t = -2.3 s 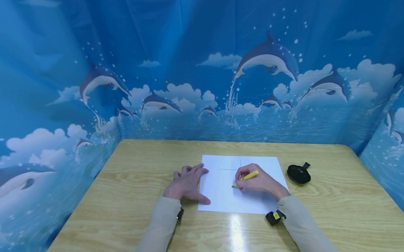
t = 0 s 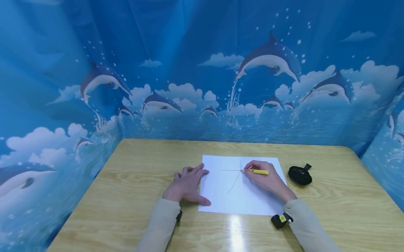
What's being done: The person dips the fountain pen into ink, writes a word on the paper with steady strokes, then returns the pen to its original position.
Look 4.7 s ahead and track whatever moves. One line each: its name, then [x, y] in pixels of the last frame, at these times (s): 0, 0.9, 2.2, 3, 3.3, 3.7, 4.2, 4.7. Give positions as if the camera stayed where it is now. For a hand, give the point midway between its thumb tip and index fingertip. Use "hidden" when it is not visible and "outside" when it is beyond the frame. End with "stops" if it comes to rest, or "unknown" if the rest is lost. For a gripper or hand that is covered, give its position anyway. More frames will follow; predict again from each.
yellow fountain pen: [256, 172] [255, 171] [257, 173] [259, 176] [259, 176] [260, 178] [261, 180] [263, 181]
right hand: [244, 171] [244, 171] [245, 175] [246, 177] [247, 178] [248, 180] [249, 182] [250, 184]

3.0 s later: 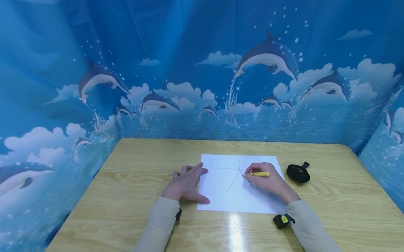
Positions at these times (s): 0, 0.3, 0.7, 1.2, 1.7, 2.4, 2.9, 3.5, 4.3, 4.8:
yellow fountain pen: [257, 174] [258, 175] [258, 176] [260, 178] [261, 179] [263, 182] [265, 183] [268, 184] stops
right hand: [245, 175] [245, 177] [246, 178] [247, 181] [248, 182] [250, 185] [251, 186] [255, 189] stops

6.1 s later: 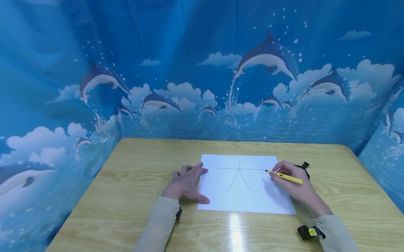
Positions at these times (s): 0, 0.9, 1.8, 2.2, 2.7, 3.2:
yellow fountain pen: [284, 176] [301, 174] [309, 168] [315, 170] [314, 170] [311, 171]
right hand: [271, 173] [294, 172] [310, 177] [318, 179] [318, 176] [316, 176]

